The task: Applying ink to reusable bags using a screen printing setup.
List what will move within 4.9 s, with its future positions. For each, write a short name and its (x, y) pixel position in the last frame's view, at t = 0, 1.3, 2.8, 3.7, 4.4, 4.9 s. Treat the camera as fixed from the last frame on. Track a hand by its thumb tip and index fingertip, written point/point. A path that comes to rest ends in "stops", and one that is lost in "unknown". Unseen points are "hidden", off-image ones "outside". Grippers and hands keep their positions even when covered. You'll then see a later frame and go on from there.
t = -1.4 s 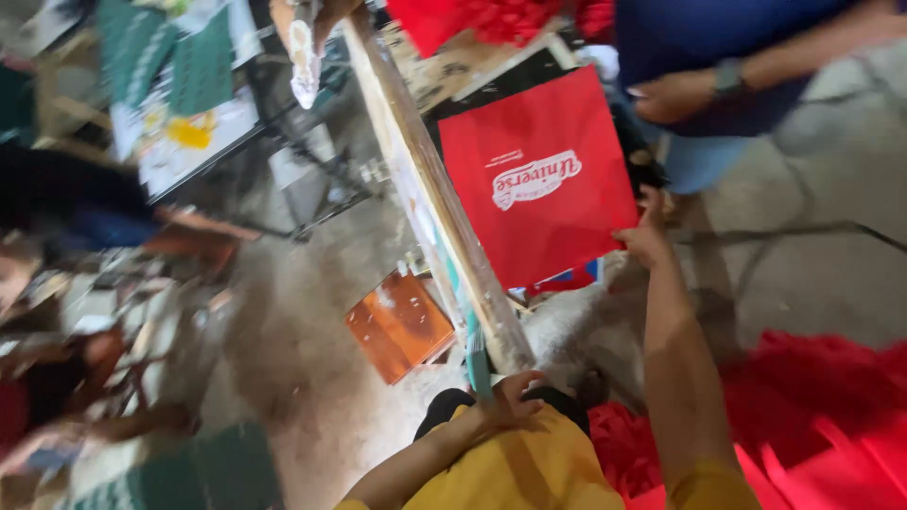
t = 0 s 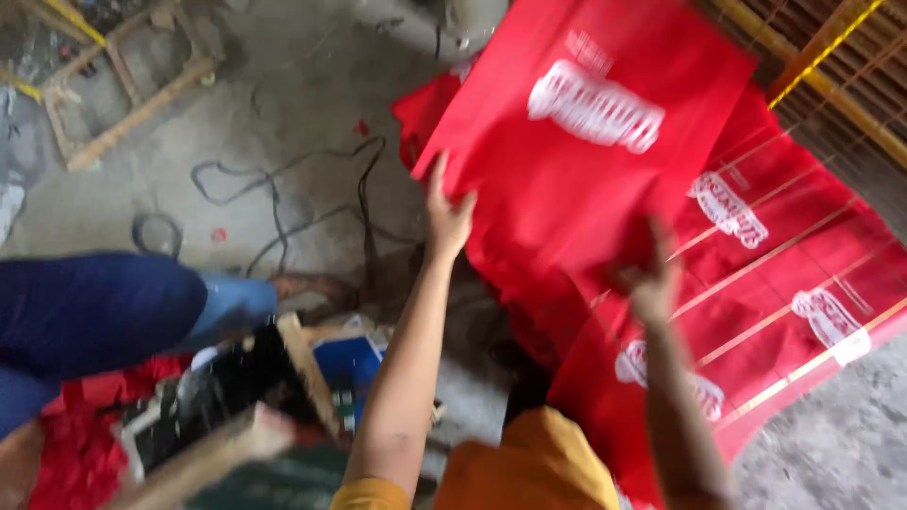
red tote bag: (588, 127) (546, 184) stops
left hand: (474, 190)/(445, 150) (500, 273)/(483, 256) (535, 449)/(534, 427) outside/(354, 508) outside outside/(370, 508)
right hand: (631, 276)/(653, 215) (776, 429)/(792, 420) (746, 481)/(752, 484) (418, 346)/(411, 341) (443, 348)/(432, 350) (439, 347)/(431, 341)

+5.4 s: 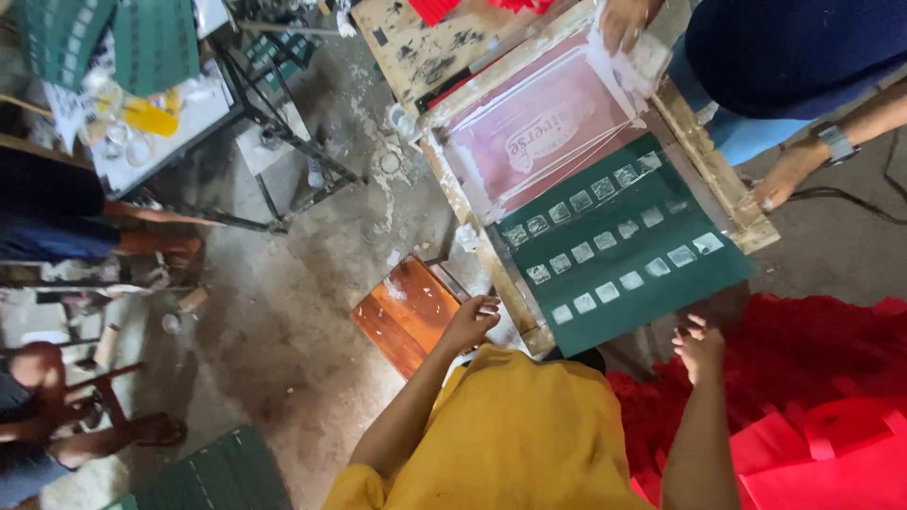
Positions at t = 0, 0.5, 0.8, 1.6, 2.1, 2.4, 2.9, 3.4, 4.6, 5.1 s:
red tote bag: hidden (773, 76) (773, 76) (683, 135) (847, 461) outside outside outside outside outside
left hand: (499, 316)/(499, 303) (481, 322)/(477, 311) (454, 337)/(445, 328) (462, 348)/(457, 339) (465, 352)/(476, 351) (548, 506)/(589, 505) outside outside outside (501, 443)/(514, 436)
right hand: (677, 327)/(684, 314) (723, 230)/(732, 225) (667, 183)/(691, 170) (701, 216)/(693, 174) outside outside outside outside outside outside

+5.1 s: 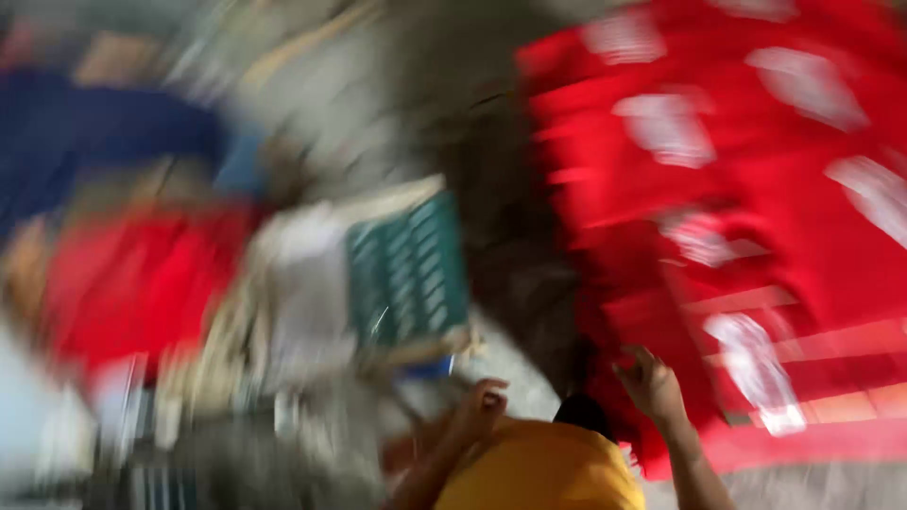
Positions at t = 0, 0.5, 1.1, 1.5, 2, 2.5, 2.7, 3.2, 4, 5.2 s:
wooden printing screen with green sheet: (361, 283) (361, 283) (361, 283) (361, 283) (361, 283) (361, 283) (361, 283) (361, 283) (361, 283) (198, 216)
ink-covered squeegee: (298, 234) (298, 234) (298, 234) (298, 234) (298, 234) (298, 234) (298, 234) (298, 234) (298, 234) (258, 222)
left hand: (501, 403)/(502, 388) (447, 493)/(441, 477) (451, 424)/(443, 411) (416, 359)/(385, 362) (417, 368)/(407, 385) (385, 256)/(371, 258) (395, 182)/(395, 184) (371, 205)/(370, 200) (369, 222)/(370, 217) (101, 284)/(94, 299)
right hand: (616, 367)/(625, 346) (503, 424)/(491, 405) (541, 368)/(530, 356) (540, 270)/(541, 260) (503, 209)/(499, 203) (468, 167)/(467, 164) (433, 135)/(434, 133) (392, 119)/(385, 124) (296, 156)/(283, 167) (211, 197)/(193, 209)

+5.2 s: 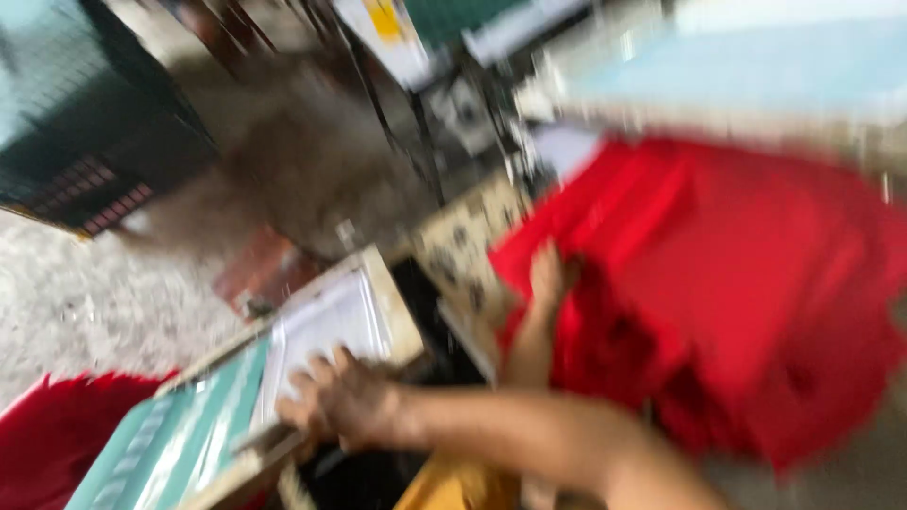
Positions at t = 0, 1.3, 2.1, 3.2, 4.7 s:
red tote bag: (638, 248) (395, 436) (364, 453) (391, 454) (411, 304)
wooden printing screen with green sheet: (255, 397) (287, 384) (267, 412) (284, 398) (384, 386)
ink-covered squeegee: (291, 425) (336, 354) (306, 388) (340, 401) (375, 346)
left hand: (580, 230)/(573, 210) (395, 396)/(369, 372) (514, 396)/(478, 342) (437, 400)/(427, 388) outside
right hand: (338, 434)/(291, 403) (354, 376)/(296, 366) (344, 389)/(281, 382) (356, 424)/(297, 412) (351, 350)/(356, 351)

